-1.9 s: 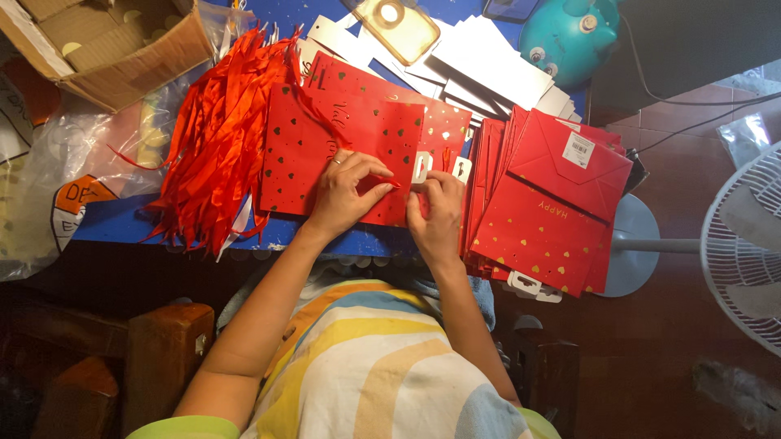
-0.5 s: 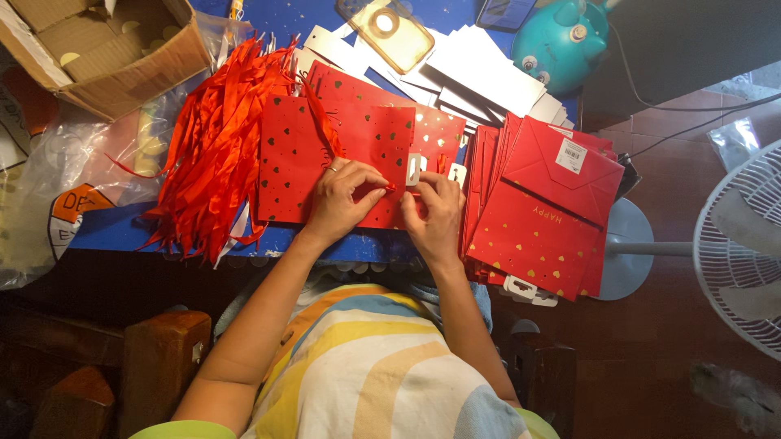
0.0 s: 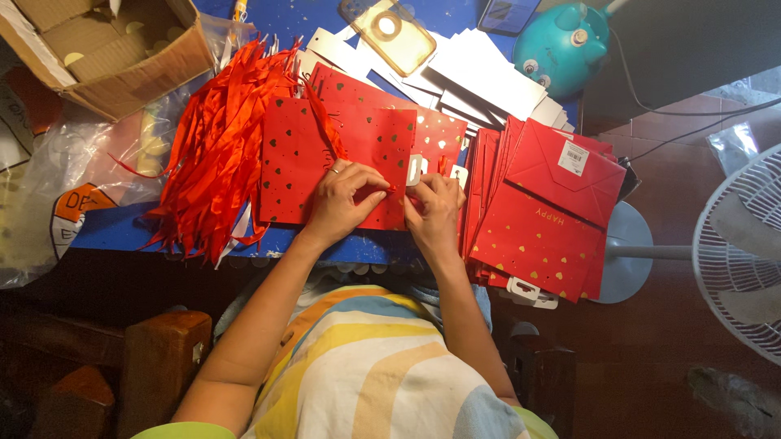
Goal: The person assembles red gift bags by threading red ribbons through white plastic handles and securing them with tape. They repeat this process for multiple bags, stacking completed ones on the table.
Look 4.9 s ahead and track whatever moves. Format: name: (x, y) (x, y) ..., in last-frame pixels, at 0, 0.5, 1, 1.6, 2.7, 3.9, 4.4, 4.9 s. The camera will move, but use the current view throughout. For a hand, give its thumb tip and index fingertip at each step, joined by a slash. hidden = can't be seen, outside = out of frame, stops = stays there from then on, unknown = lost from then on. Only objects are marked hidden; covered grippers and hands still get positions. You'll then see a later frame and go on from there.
red satin ribbon: (332, 139) (329, 144) (331, 151) (333, 157) (389, 189) stops
right hand: (402, 197)/(405, 187) (407, 197)/(416, 182) (414, 194)/(421, 187) (406, 198)/(410, 190) (414, 190)/(419, 179) (435, 187)/(441, 162) (406, 201)/(408, 191) (410, 198)/(415, 182)

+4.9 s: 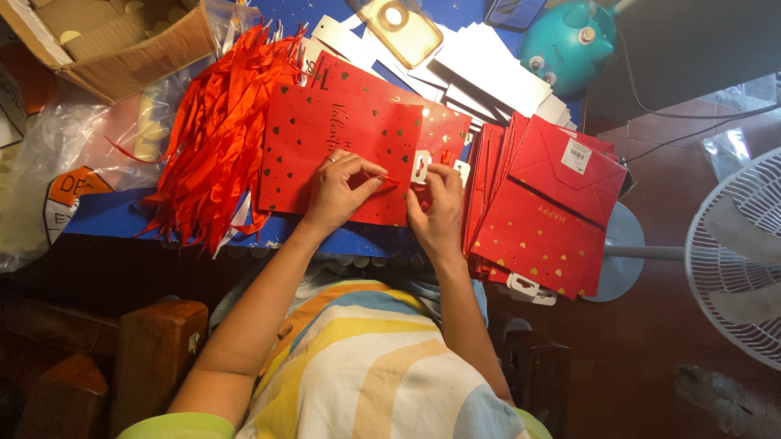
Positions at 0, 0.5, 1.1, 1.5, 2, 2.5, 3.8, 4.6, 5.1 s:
red gift bag with gold hearts: (340, 156) (341, 156) (340, 156) (339, 157) (340, 157) (339, 157) (356, 156) (343, 156) (334, 140)
left hand: (382, 182)/(382, 173) (387, 182)/(386, 171) (390, 187)/(388, 174) (391, 187)/(384, 182) (394, 185)/(396, 175) (395, 186)/(394, 172) (290, 178)/(298, 174) (343, 221)/(342, 155) (344, 179)/(358, 167)
right hand: (411, 193)/(417, 178) (415, 193)/(420, 188) (408, 194)/(416, 188) (408, 194)/(417, 185) (408, 194)/(415, 185) (409, 194)/(418, 188) (485, 127)/(481, 120) (435, 152)/(433, 130) (464, 187)/(471, 159)

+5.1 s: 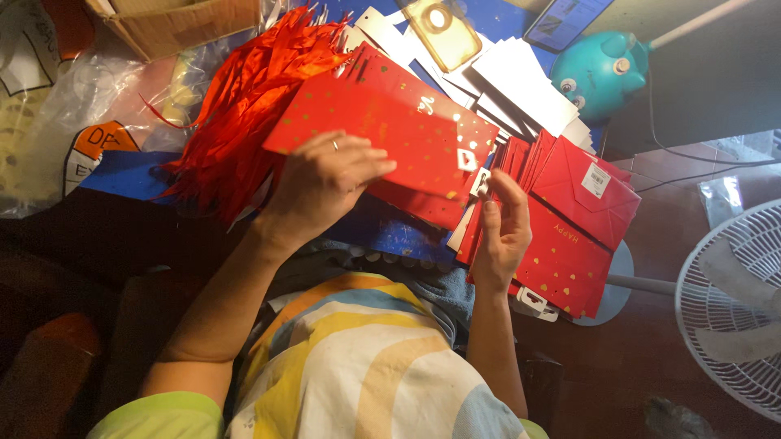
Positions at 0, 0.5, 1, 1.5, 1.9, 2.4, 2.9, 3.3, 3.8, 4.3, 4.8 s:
red gift bag with gold hearts: (369, 137) (389, 135) (386, 138) (376, 149) (372, 151) (368, 152) (365, 157) stops
left hand: (372, 176)/(388, 166) (431, 148)/(449, 134) (422, 184)/(425, 178) (448, 173)/(448, 148) (438, 167)/(430, 164) (431, 160)/(425, 157) (427, 167)/(422, 164) (425, 170)/(419, 166) (429, 176)/(423, 171) (431, 183)/(424, 182) (430, 183)/(422, 181)
right hand: (488, 200)/(498, 173) (448, 193)/(445, 183) (448, 196)/(461, 167) (446, 195)/(464, 168) (443, 186)/(454, 165) (442, 179)/(450, 154) (431, 174)/(432, 156) (427, 172)/(425, 176) (439, 166)/(430, 175) (444, 169)/(431, 177) (442, 168)/(428, 168)

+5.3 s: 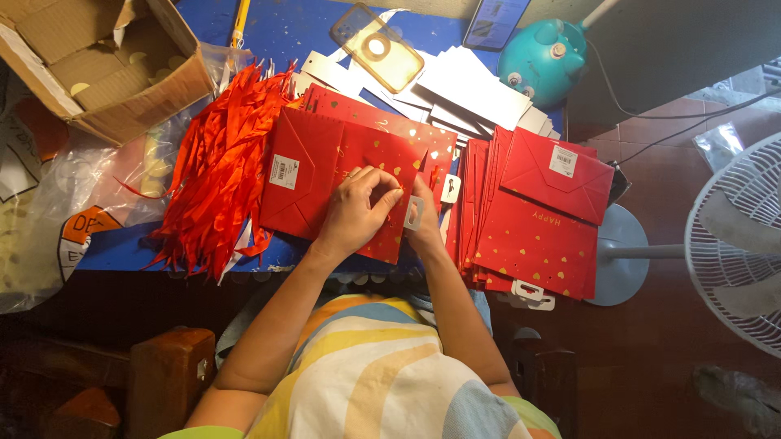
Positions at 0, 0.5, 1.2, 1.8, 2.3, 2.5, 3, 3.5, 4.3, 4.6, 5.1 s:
red gift bag with gold hearts: (342, 183) (344, 177) (355, 180) (340, 163) (348, 154) (350, 156) (364, 172) stops
left hand: (398, 192)/(391, 189) (396, 195)/(388, 192) (410, 198)/(401, 196) (396, 191)/(387, 189) (407, 195)/(398, 194) (409, 192)/(397, 191) (367, 148)/(325, 70) (355, 163)/(348, 84) (371, 153)/(333, 97) stops
right hand: (394, 190)/(394, 166) (405, 203)/(397, 173) (407, 194)/(388, 178) (368, 169)/(348, 160) (358, 174)/(342, 163) (357, 177)/(342, 165) (366, 171)/(355, 154) (364, 184)/(354, 166) (411, 181)/(411, 172) (375, 170)/(377, 163) (372, 173)/(379, 170)

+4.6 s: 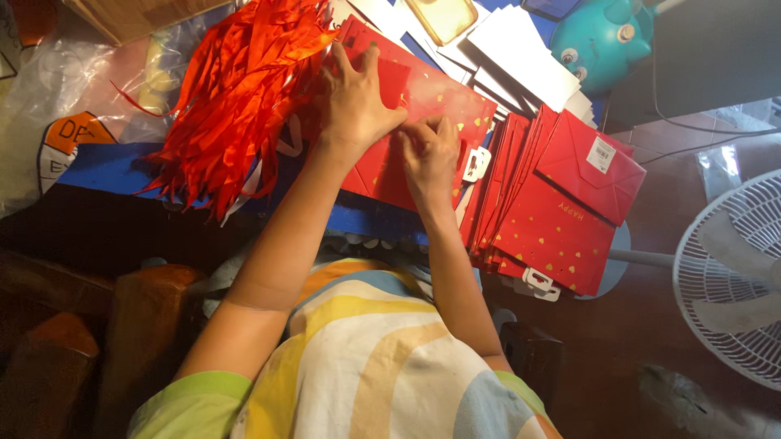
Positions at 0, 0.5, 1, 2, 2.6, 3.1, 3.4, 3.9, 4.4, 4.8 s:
red gift bag with gold hearts: (388, 137) (388, 136) (390, 135) (397, 137) (396, 137) (398, 144) (388, 143) (365, 129) (355, 110) (440, 124)
left hand: (398, 114)/(367, 42) (399, 116)/(370, 43) (397, 120)/(373, 53) (406, 129)/(381, 60) (406, 130)/(381, 60) (407, 128)/(382, 57) (399, 116)/(376, 56) (426, 188)/(432, 127) (402, 153)/(392, 154) (408, 156)/(413, 146)
right hand: (400, 133)/(403, 125) (394, 136)/(404, 133) (409, 139)/(411, 139) (443, 19)/(448, 16) (436, 27)/outside (429, 120)/(428, 109) (408, 139)/(411, 127) (439, 185)/(469, 148) (429, 179)/(429, 159) (417, 194)/(412, 180)

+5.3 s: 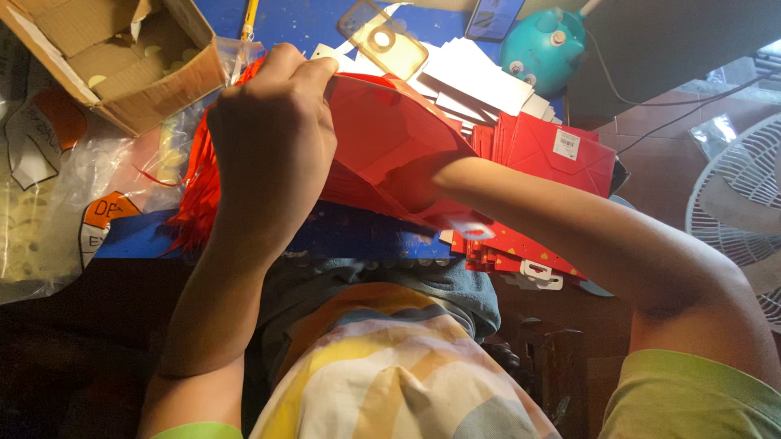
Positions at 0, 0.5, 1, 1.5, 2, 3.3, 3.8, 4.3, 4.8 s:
red gift bag with gold hearts: (384, 149) (403, 156) (374, 159) (379, 128) (372, 140) (362, 153) (354, 156) stops
white cardboard insert: hidden hidden (547, 195) (502, 110) (492, 82) stops
left hand: (315, 87)/(327, 67) (336, 121)/(343, 95) (288, 121)/(309, 67) (442, 211)/(450, 185) (387, 156)/(387, 141) (344, 206)/(336, 177) (422, 179)/(410, 172) (414, 182)/(406, 181) (433, 188)/(416, 161)
right hand: (399, 212)/(390, 202) (348, 155)/(338, 133) (606, 162)/(590, 172) (508, 143)/(507, 145) (495, 116)/(488, 108) (387, 207)/(374, 189) (425, 204)/(439, 175) (421, 176)/(424, 160) (427, 183)/(433, 160)

